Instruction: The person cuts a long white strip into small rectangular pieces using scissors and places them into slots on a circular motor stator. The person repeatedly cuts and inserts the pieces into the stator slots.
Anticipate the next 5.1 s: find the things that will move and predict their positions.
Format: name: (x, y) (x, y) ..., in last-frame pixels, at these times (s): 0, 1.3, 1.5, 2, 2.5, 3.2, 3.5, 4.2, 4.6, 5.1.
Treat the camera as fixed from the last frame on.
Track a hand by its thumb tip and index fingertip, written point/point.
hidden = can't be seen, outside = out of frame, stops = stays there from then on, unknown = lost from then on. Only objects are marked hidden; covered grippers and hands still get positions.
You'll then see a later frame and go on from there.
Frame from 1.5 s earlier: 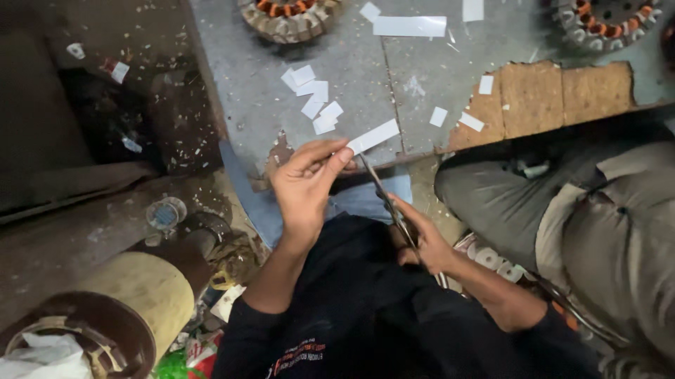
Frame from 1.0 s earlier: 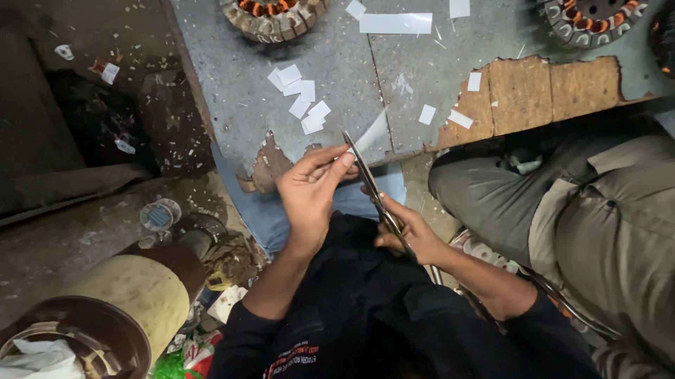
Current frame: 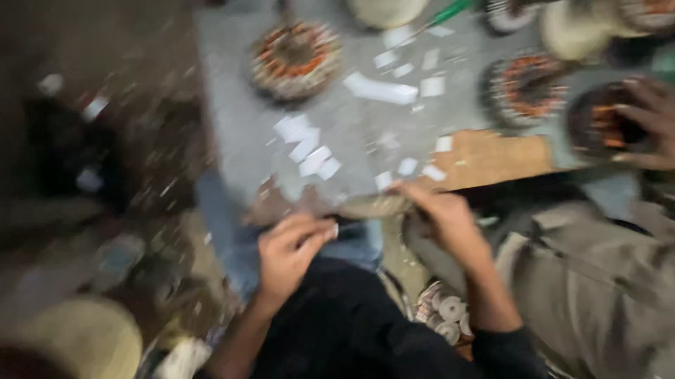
large metal scissors: (395, 203) (456, 224) (430, 219) (437, 227) (442, 211) (454, 200) (444, 212) (387, 273) (380, 257) (380, 255)
white paper strip: (364, 86) (397, 227) (385, 230) (384, 239) (381, 235) (380, 237) (387, 231) (359, 199) (372, 204) (370, 204)
left hand: (325, 235)/(324, 225) (364, 243)/(364, 231) (358, 249)/(358, 239) (366, 247)/(365, 241) (363, 247)/(368, 234) (358, 258)/(357, 247) (359, 245)/(358, 226) (343, 213)/(342, 198) (355, 216)/(356, 205) (356, 217)/(355, 206)
right hand: (426, 224)/(400, 182) (412, 238)/(437, 213) (388, 247)/(416, 215) (382, 247)/(413, 221) (385, 234)/(417, 209) (380, 242)/(416, 207) (383, 239)/(420, 210) (389, 326)/(383, 259) (383, 301)/(373, 244) (377, 301)/(371, 249)

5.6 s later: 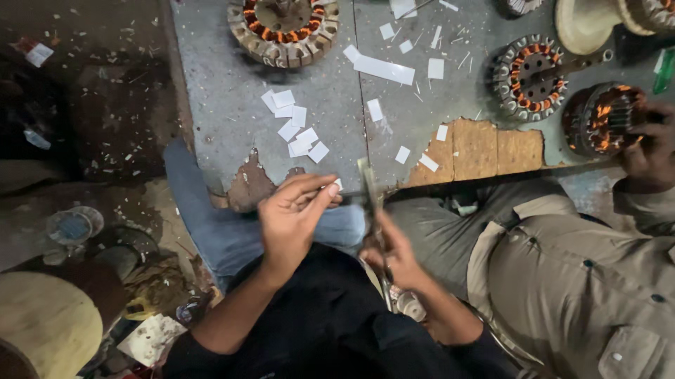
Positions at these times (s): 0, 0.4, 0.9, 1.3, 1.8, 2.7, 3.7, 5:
large metal scissors: (377, 223) (371, 114) (416, 210) (451, 204) (458, 196) (459, 195) (432, 177) (428, 162)
white paper strip: (374, 109) (374, 109) (381, 181) (387, 193) (387, 198) (390, 199) (362, 196) (348, 181)
small white paper piece: (337, 184) (324, 197) (324, 192) (330, 184) (336, 183) (303, 106) stops
left hand: (331, 188)/(332, 176) (315, 203)/(315, 190) (313, 201)/(311, 188) (316, 196)/(313, 183) (321, 199)/(320, 186) (290, 155)/(293, 137) (339, 201)/(350, 189) (337, 188)/(338, 169)
right hand: (360, 249)/(369, 204) (389, 147)/(391, 93) (412, 198)/(414, 179) (403, 197)/(439, 179) (397, 197)/(436, 181) (397, 201)/(437, 182) (365, 193)/(407, 165) (371, 203)/(415, 165)

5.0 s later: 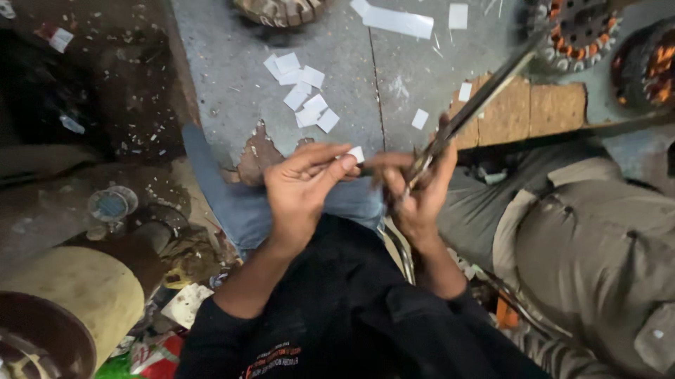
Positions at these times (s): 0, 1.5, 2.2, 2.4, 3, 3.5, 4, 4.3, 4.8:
large metal scissors: (448, 134) (438, 141) (453, 80) (432, 75) outside stops
copper-wound stator with shaft: (280, 8) (280, 8) (280, 8) (280, 8) (280, 8) (280, 8) (280, 8) (280, 8) outside
white paper strip: (354, 156) (329, 134) (331, 139) (321, 147) (270, 149) (393, 123) (395, 141) (389, 156) (433, 139)
left hand: (347, 164)/(348, 144) (326, 143)/(325, 132) (326, 145)/(324, 133) (311, 151)/(309, 137) (270, 154)/(261, 140) (380, 124)/(383, 102) (386, 151)/(387, 137) (387, 154)/(383, 148) (316, 1)/outside
right hand: (385, 180)/(434, 138) (411, 198)/(457, 134) (463, 133)/(492, 78) (447, 129)/(456, 97) (312, 116)/(300, 87) (406, 130)/(416, 120) (406, 154)/(406, 140) (403, 166)/(405, 147) (435, 146)/(450, 133)

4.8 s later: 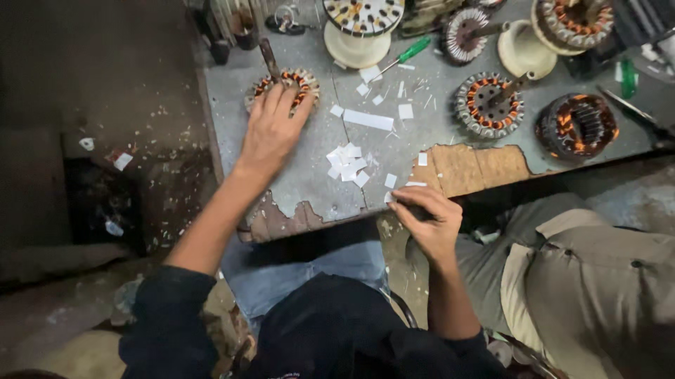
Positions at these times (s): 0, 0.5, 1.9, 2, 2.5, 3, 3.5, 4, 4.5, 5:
copper-wound stator with shaft: (283, 95) (295, 159) (283, 159) (283, 160) (283, 159) (283, 159) (276, 158) (285, 156) (282, 160) (307, 159)
white paper strip: (389, 197) (344, 182) hidden hidden hidden hidden hidden hidden hidden hidden
small white paper piece: hidden hidden (357, 173) (358, 173) (325, 211) (319, 223) (279, 172) (276, 166) hidden hidden
left hand: (297, 117)/(310, 87) (287, 162)/(269, 144) (273, 155)/(262, 147) (272, 156)/(261, 148) (321, 219)/(314, 206) (317, 220)/(311, 214) (268, 176)/(265, 162) (274, 172)/(276, 157) (273, 160)/(264, 146) (290, 152)/(279, 141)
right hand: (393, 202)/(400, 191) (350, 187)/(354, 177) (368, 171)/(373, 158) (359, 181)/(366, 163) (342, 210)/(341, 204) (329, 224)/(321, 210) (292, 174)/(291, 162) (284, 166)/(282, 152) (374, 146)/(370, 134) (378, 157)/(377, 142)

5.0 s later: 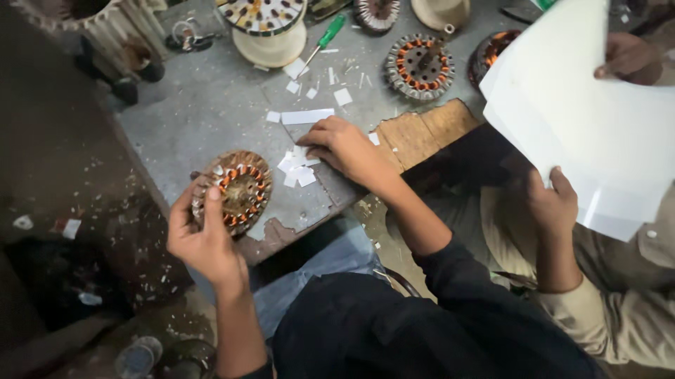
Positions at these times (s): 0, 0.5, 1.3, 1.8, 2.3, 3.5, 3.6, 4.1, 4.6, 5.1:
copper-wound stator with shaft: (233, 193) (217, 198) (214, 191) (216, 185) (217, 196) (226, 181) (226, 181) (216, 193) (217, 185) (223, 184)
small white paper piece: hidden (272, 215) (192, 203) (190, 198) hidden hidden hidden hidden hidden hidden
small white paper piece: hidden hidden hidden hidden hidden (278, 227) (275, 228) (204, 200) (194, 196) (199, 196)
left hand: (212, 192)/(195, 184) (268, 226)/(259, 218) (187, 217)/(185, 202) (198, 213)/(192, 194) (198, 196)/(183, 189) (271, 233)/(263, 224) (270, 230)/(263, 222) (187, 216)/(178, 202) (193, 210)/(192, 192) (192, 207)/(191, 190)
right hand: (309, 158)/(301, 144) (287, 216)/(277, 207) (211, 202)/(201, 192) (208, 198)/(200, 189) (305, 162)/(300, 153) (287, 228)/(277, 218) (286, 228)/(274, 217) (217, 199)/(208, 191) (208, 198)/(193, 190) (212, 196)/(197, 183)

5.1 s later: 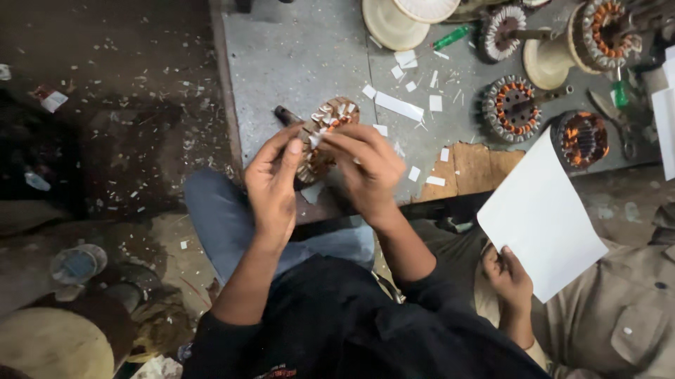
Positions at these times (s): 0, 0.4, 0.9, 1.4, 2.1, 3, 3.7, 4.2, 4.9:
small white paper piece: hidden hidden hidden (337, 184) (302, 135) (305, 122) hidden hidden hidden
small white paper piece: hidden hidden hidden hidden hidden hidden hidden (388, 147) (319, 173)
left hand: (293, 144)/(296, 127) (298, 145)/(287, 122) (306, 128)/(293, 111) (332, 193)/(329, 182) (290, 140)/(293, 121) (295, 137)/(300, 120) (298, 130)/(287, 116) (311, 152)/(286, 128) (301, 171)/(299, 160)
right hand: (323, 144)/(326, 125) (396, 130)/(391, 110) (397, 141)/(393, 123) (348, 189)/(344, 178) (311, 141)/(311, 127) (322, 136)/(325, 122) (376, 142)/(380, 127) (389, 153)/(391, 144) (328, 173)/(328, 157)

